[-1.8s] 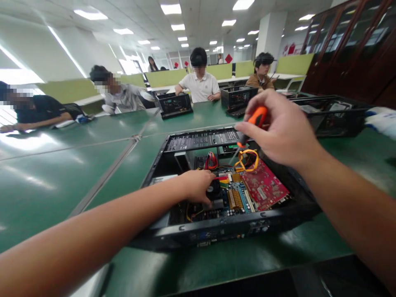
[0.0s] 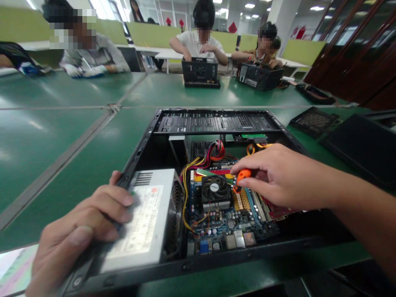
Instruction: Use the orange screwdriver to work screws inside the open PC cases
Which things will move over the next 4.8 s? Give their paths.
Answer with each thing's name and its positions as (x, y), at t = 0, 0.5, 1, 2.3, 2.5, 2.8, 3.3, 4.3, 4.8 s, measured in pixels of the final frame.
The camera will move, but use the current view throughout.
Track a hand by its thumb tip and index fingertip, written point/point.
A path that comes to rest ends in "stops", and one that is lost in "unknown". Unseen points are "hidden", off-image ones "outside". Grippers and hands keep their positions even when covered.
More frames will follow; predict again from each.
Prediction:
orange-handled screwdriver: (242, 178) (238, 180) (207, 159) (192, 168) (192, 166) (189, 158) outside (136, 183) (53, 164)
black PC case with red card and silver power supply: hidden (208, 203) (211, 201) (203, 200) (202, 201) (213, 206) (232, 190) (70, 163) outside
smartphone with pink and white screen: (15, 268) (15, 268) (15, 268) (15, 268) (15, 268) (15, 268) (15, 268) (15, 268) outside
right hand: (242, 181)/(231, 179) (231, 189)/(234, 185) (208, 169)/(195, 158) (193, 173)/(187, 167) (188, 174)/(188, 166) (186, 157)/(173, 143) outside/(376, 194) unknown

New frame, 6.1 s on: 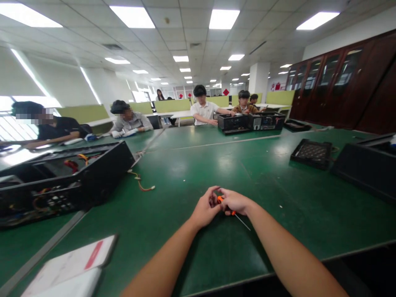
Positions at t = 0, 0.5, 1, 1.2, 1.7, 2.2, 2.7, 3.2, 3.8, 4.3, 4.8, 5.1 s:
orange-handled screwdriver: (228, 209) (200, 187) (199, 193) (200, 194) (206, 186) (208, 185) (209, 185) (208, 185) (208, 185) (198, 193) (208, 211) (211, 186)
left hand: (224, 206)/(223, 191) (197, 185)/(196, 184) (204, 191)/(208, 214) (203, 189)/(218, 200) (199, 186)/(213, 194) (200, 187)/(215, 194) (199, 187)/(215, 193) (199, 188)/(216, 192) (201, 188)/(216, 196) (211, 192)/(217, 198) (219, 204)/(223, 195) (214, 198)/(209, 182)
right hand: (222, 208)/(214, 192) (212, 198)/(210, 202) (205, 202)/(204, 210) (206, 203)/(206, 212) (210, 196)/(211, 204) (212, 195)/(212, 202) (212, 195)/(212, 202) (212, 195)/(212, 203) (211, 196)/(211, 204) (203, 210)/(199, 207) (212, 209)/(206, 210) (209, 203)/(207, 205)

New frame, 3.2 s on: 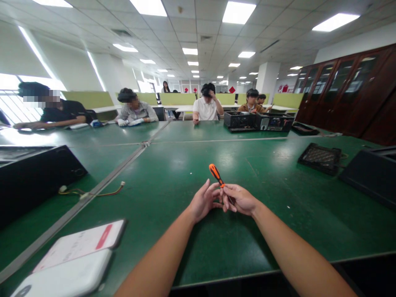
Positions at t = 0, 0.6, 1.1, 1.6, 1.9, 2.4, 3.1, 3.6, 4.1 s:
orange-handled screwdriver: (219, 178) (219, 178) (208, 185) (217, 203) (220, 180) (219, 192) (208, 185) (219, 188) (211, 178)
left hand: (210, 180)/(225, 186) (212, 180)/(226, 190) (221, 185)/(226, 192) (230, 198)/(233, 189) (224, 191)/(219, 175) (227, 194)/(229, 187) (224, 191)/(228, 192) (219, 187)/(218, 194) (222, 190)/(224, 200)
right hand: (223, 188)/(222, 196) (223, 189)/(221, 197) (212, 202)/(208, 198) (220, 202)/(214, 202) (217, 196)/(214, 198) (218, 197)/(217, 199) (215, 203)/(216, 206) stops

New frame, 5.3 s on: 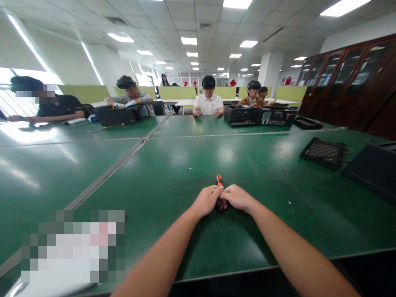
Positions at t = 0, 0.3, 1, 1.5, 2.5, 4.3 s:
orange-handled screwdriver: (220, 183) (224, 197) (213, 179) (217, 172) (218, 174) (316, 208)
left hand: (224, 187)/(226, 201) (225, 190)/(232, 185) stops
right hand: (217, 193)/(219, 205) (217, 197)/(218, 202) (220, 199)/(217, 205) (215, 196)/(212, 204) (214, 190)/(214, 204) (315, 214)/(305, 189)

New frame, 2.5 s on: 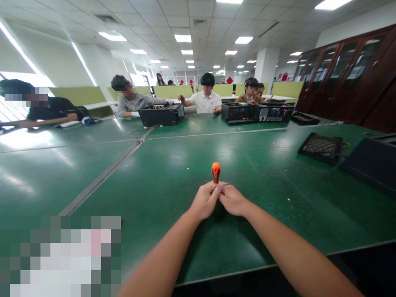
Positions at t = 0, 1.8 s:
orange-handled screwdriver: (216, 175) (316, 208)
right hand: (212, 192)/(212, 205) (315, 215)/(305, 188)

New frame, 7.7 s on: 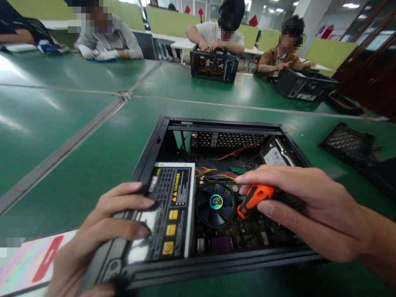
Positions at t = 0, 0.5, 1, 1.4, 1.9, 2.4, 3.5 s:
orange-handled screwdriver: (252, 200) (253, 200) (254, 204) (208, 204) (209, 213) (211, 218) (213, 163)
right hand: (266, 204)/(239, 186) (264, 206)/(239, 189) (268, 216)/(238, 195) (216, 216)/(186, 194) (218, 224)/(189, 202) (207, 242)/(194, 209) (212, 168)/(199, 155)

